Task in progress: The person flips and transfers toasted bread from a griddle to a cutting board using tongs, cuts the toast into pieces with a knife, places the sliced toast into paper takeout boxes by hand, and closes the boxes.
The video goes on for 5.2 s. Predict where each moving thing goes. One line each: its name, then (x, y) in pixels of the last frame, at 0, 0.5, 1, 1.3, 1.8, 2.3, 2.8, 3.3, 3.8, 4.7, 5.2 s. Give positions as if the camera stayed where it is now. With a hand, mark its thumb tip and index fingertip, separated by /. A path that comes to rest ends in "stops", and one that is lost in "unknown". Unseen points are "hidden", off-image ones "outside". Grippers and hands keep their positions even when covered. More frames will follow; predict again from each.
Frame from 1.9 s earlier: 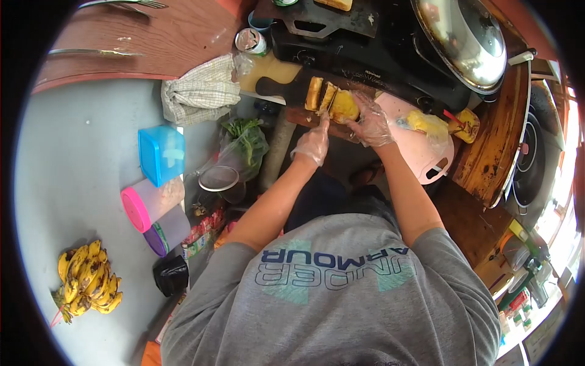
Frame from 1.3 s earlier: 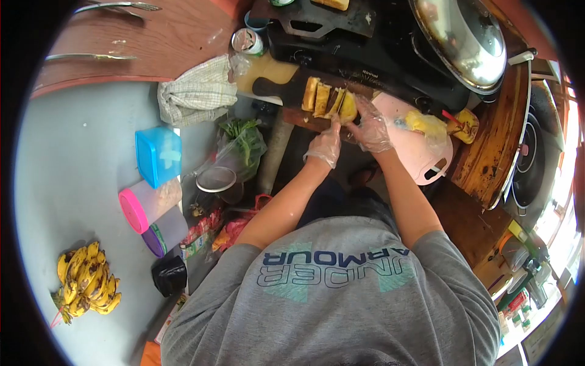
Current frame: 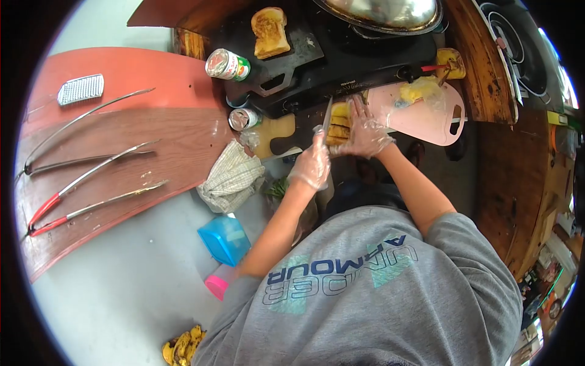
white-handled knife: (326, 124) (334, 129) (336, 129) (331, 137) (346, 127) (344, 133) (343, 138) (367, 151) (422, 119) (410, 118) (410, 118)
left hand: (326, 158)/(323, 136) (330, 156)/(332, 138) (333, 157)/(332, 137) (327, 164)/(326, 147) (344, 147)/(342, 132) (339, 160)/(338, 141) (342, 162)/(337, 144) (353, 179)/(361, 161) (412, 124)/(418, 109) (532, 192)/(533, 182) (571, 208)/(574, 208)
right hand: (337, 142)/(355, 100) (341, 144)/(354, 104) (341, 144)/(351, 104) (342, 144)/(355, 102) (346, 144)/(357, 105) (349, 145)/(357, 106) (352, 146)/(356, 105) (376, 161)/(383, 131) (494, 226)/(495, 222) (577, 203)/(575, 201) unknown

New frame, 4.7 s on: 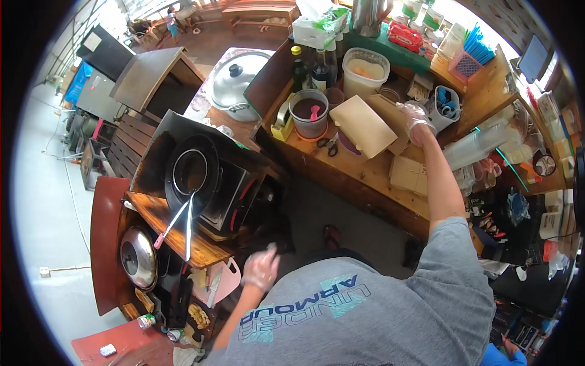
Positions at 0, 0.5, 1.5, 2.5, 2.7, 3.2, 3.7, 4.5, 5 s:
toast cut into pieces: (199, 317) (199, 317) (199, 317) (199, 317) (199, 317) (199, 317) (199, 317) (210, 326) (207, 325)
dark wooden cutting board: (197, 324) (197, 324) (197, 324) (197, 324) (197, 324) (197, 324) (197, 324) (213, 331) (210, 332)
brown paper takeout box: (391, 112) (415, 100) (305, 255) (208, 337) (203, 338) (196, 324) (232, 317) (210, 307) (222, 309)
left hand: (278, 260)/(274, 250) (374, 154)/(381, 140) (295, 278)/(286, 285) (211, 361)/(212, 353) (213, 361)/(211, 352) (191, 360)/(185, 356) (198, 351)/(187, 347) (220, 356)/(212, 354) (218, 356)/(212, 355)
right hand: (400, 107)/(402, 104) (429, 104)/(435, 103) (319, 274)/(333, 269) (225, 351)/(227, 340) (228, 364)/(221, 351) (185, 299)/(178, 287) (232, 328)/(230, 323) (192, 305)/(180, 293) (206, 301)/(205, 300)

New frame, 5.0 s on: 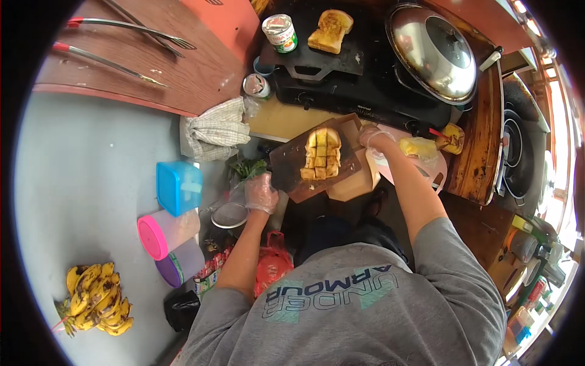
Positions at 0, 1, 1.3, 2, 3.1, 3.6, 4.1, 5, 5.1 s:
toast cut into pieces: (321, 154) (318, 157) (319, 142) (333, 135) stops
dark wooden cutting board: (311, 161) (307, 161) (289, 175) (267, 180) (355, 155) stops
brown paper takeout box: (353, 169) (340, 165) (340, 165) (340, 165) (330, 158) (332, 157) (330, 159) stops
green and white milk can: (280, 33) (280, 33) (280, 33) (280, 33) (280, 33) (280, 33) (280, 33) (281, 29) (296, 42)
left hand: (272, 189)/(269, 177) (274, 182)/(270, 168) (253, 211)/(245, 198) (240, 218)/(231, 210) (310, 127)/(301, 129) (319, 129)/(316, 124) (319, 126)/(316, 121) (301, 36)/(279, 21) (309, 55)/(290, 23)
right hand: (364, 146)/(362, 143) (331, 176)/(299, 170) (319, 160)/(301, 138) (367, 146)/(372, 135) (358, 151)/(360, 153) (360, 147)/(361, 143) (360, 125)/(365, 130) (381, 188)/(382, 192) (399, 192)/(399, 192)

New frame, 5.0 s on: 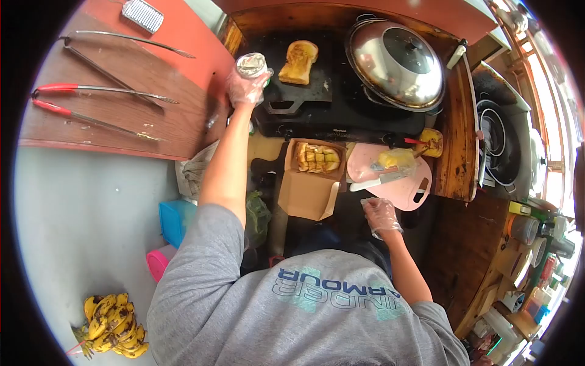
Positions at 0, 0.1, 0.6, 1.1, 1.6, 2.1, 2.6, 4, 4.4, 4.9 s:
green and white milk can: (251, 70) (263, 84) (317, 161) (317, 156) (323, 161) (307, 159) (294, 147) (295, 164) (287, 154) (390, 192)
left hand: (270, 75)/(249, 63) (278, 93)/(256, 67) (316, 164)/(328, 151) (317, 164)/(330, 143) (322, 172)/(334, 151) (308, 167)/(317, 148) (296, 156)/(303, 137) (296, 170)/(307, 153) (282, 168)/(290, 141) (405, 204)/(397, 183)
right hand: (364, 203)/(366, 206) (381, 204)/(382, 205) (480, 176)/(481, 170) (479, 167)/(479, 164) (471, 169)/(473, 166) (470, 169)/(472, 165) (470, 168)/(472, 164) (471, 169)/(472, 167) (473, 177)/(475, 171) (443, 226)/(441, 218)

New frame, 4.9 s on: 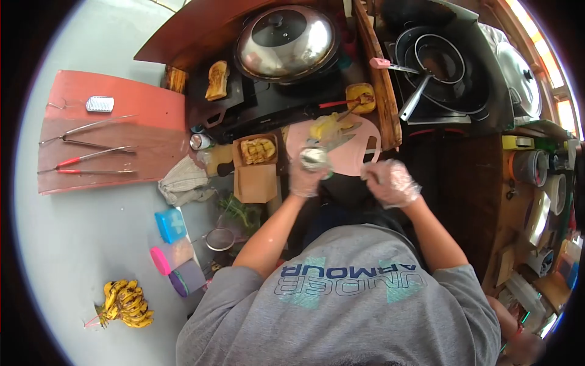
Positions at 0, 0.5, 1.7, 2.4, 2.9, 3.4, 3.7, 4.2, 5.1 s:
whole toast slice: (217, 81) (217, 81) (217, 81) (217, 81) (217, 81) (217, 81) (210, 75) (191, 85) (191, 85)
brown paper takeout box: (256, 168) (256, 168) (260, 153) (275, 151) (253, 153) (252, 153) (253, 153) (248, 154) (245, 156)
green and white milk can: (314, 161) (368, 121) stops
red-handled metal tongs: (89, 163) (89, 163) (89, 163) (89, 163) (82, 175) (200, 139) (206, 108) (188, 150) (101, 155)
left hand: (328, 169)/(315, 149) (305, 188)/(308, 178) (232, 144)/(233, 144) (112, 158)/(111, 155) (65, 189)/(65, 182) (194, 153)/(191, 149) (196, 123)/(198, 122) (183, 175)/(179, 166) (73, 167)/(73, 155)
right hand: (370, 181)/(367, 173) (362, 170)/(362, 163) (263, 148)/(276, 136) (277, 141)/(282, 145) (255, 163)/(251, 145) (255, 171)/(252, 141) (256, 172)/(252, 142) (248, 174)/(248, 135) (250, 177)/(247, 136)

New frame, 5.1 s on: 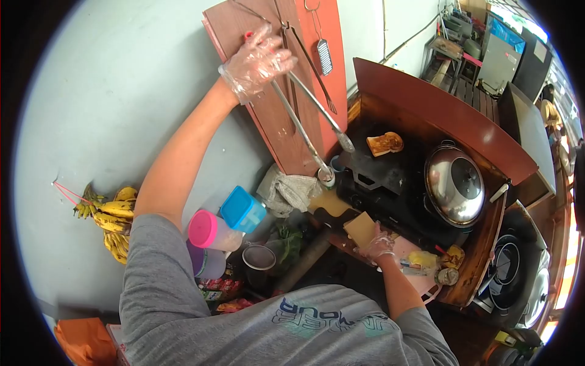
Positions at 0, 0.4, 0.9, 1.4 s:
red-handled metal tongs: (297, 101) (300, 96) (290, 99) (287, 92)
left hand: (271, 66)/(292, 60) (283, 60)/(301, 52) (273, 65)/(285, 63) (269, 57)/(285, 52)

